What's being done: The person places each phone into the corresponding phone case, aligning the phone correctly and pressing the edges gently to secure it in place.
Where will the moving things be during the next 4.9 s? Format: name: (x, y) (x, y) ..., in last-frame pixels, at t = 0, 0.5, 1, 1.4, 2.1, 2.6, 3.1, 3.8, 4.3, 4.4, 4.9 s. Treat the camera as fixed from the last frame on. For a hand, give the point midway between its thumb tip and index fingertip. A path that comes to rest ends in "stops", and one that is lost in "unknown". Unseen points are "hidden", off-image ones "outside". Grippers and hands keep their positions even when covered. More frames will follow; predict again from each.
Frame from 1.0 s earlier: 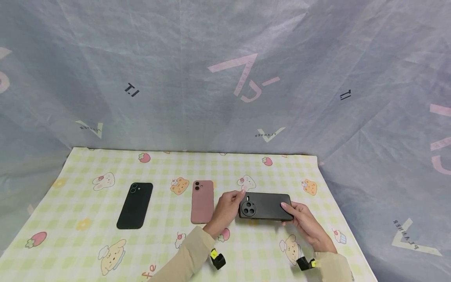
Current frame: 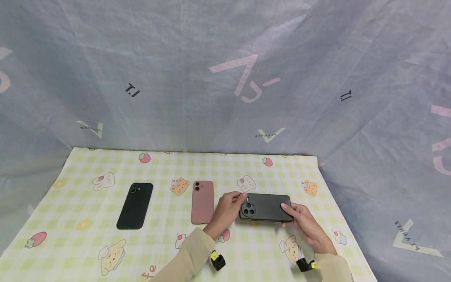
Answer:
left hand: (248, 198) (248, 197) (248, 197) (248, 197) (249, 197) (248, 198) (249, 199) (253, 210) stops

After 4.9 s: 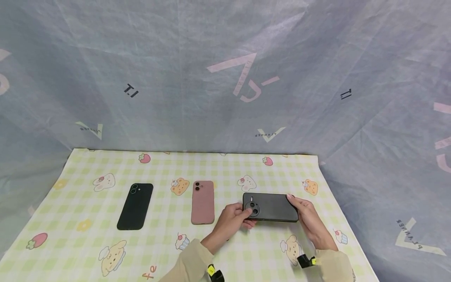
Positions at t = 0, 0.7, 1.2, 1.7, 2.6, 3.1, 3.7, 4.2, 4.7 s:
left hand: (254, 212) (252, 207) (251, 205) (251, 203) (249, 200) stops

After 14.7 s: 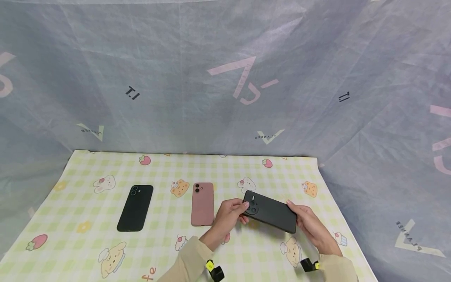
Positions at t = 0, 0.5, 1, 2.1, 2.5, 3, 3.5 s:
left hand: (251, 206) (251, 206) (252, 204) (258, 211) (259, 209) (260, 206) (259, 205)
right hand: (286, 208) (285, 209) (286, 208) (273, 219) (276, 209) stops

